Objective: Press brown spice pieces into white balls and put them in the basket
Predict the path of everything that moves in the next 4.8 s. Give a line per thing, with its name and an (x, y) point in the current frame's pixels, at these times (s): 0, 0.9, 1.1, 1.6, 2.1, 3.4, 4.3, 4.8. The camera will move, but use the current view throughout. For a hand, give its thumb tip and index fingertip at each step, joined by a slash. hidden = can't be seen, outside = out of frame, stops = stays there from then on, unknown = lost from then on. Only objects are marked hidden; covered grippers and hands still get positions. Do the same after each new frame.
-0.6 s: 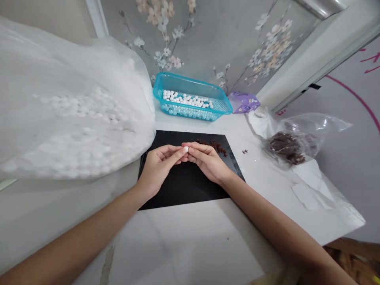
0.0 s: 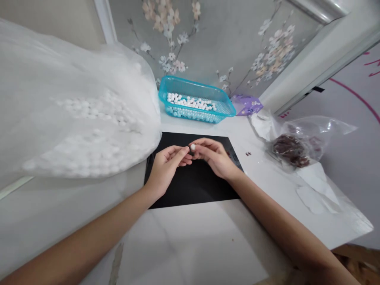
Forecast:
small white ball: hidden hidden hidden hidden (187, 149) (193, 147) (201, 154) (200, 154)
left hand: (190, 148)/(191, 153) (187, 156)/(187, 162) (181, 152)/(183, 161) (192, 152)/(192, 153) (190, 150)/(188, 147) (195, 150)/(190, 145) (203, 156)/(198, 151) (201, 158)/(197, 151)
right hand: (196, 148)/(193, 145) (134, 121)/(134, 125) (132, 125)/(133, 120) (190, 158)/(190, 154) (208, 153)/(205, 149) (204, 152)/(205, 146) (211, 154)/(206, 152) (206, 161)/(203, 148)

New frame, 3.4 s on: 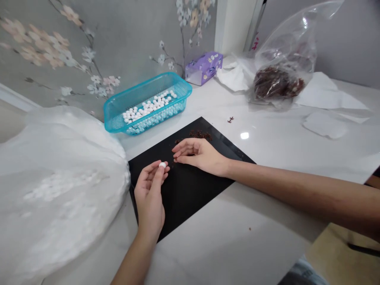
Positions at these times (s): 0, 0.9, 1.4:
small white ball: (163, 165) (173, 167) (172, 167)
left hand: (164, 167)/(160, 163) (174, 170)/(169, 164) (174, 172)/(169, 165)
right hand: (177, 161)/(174, 154) (179, 163)/(175, 163) (182, 170)/(168, 162)

